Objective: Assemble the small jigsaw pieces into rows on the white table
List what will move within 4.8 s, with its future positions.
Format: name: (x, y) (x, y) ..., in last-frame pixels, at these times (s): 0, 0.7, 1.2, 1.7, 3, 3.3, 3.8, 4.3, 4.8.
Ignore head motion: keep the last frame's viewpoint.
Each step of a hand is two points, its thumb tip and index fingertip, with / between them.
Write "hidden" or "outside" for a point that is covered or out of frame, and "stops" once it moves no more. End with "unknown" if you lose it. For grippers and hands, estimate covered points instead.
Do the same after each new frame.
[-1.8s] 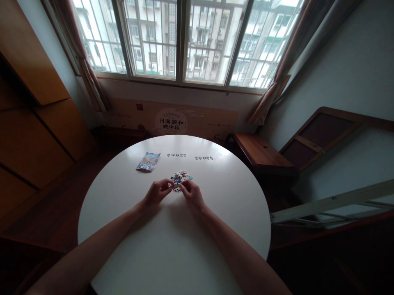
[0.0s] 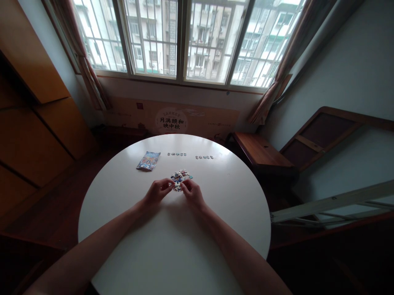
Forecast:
small blue jigsaw piece: (177, 184) (177, 185) (177, 185) (177, 184) (178, 185) (178, 185) (179, 185) (178, 184) (164, 174)
left hand: (175, 186)/(175, 186) (175, 186)/(175, 186) (174, 186)/(175, 186) (175, 185)/(175, 186) (175, 186)/(175, 186) (175, 186)/(175, 186) (175, 187)/(176, 186) (175, 186)/(176, 185) (161, 175)/(160, 175)

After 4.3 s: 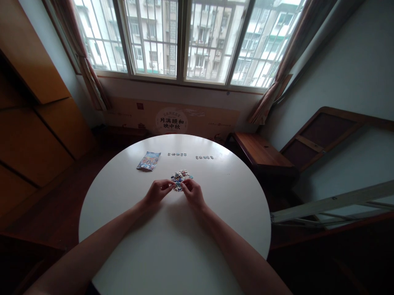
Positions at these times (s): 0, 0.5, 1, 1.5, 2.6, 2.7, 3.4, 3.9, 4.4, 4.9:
small blue jigsaw piece: (179, 184) (164, 174) (163, 179) (164, 178) (169, 161) (169, 160) stops
left hand: (175, 186)/(176, 185) (161, 175)/(160, 176) (158, 179)/(159, 175) (164, 187)/(167, 181) (172, 166)/(172, 162) (171, 165)/(172, 161) (176, 163)/(171, 159) (175, 162)/(172, 157) (174, 178)/(174, 178) (172, 183)/(172, 181)

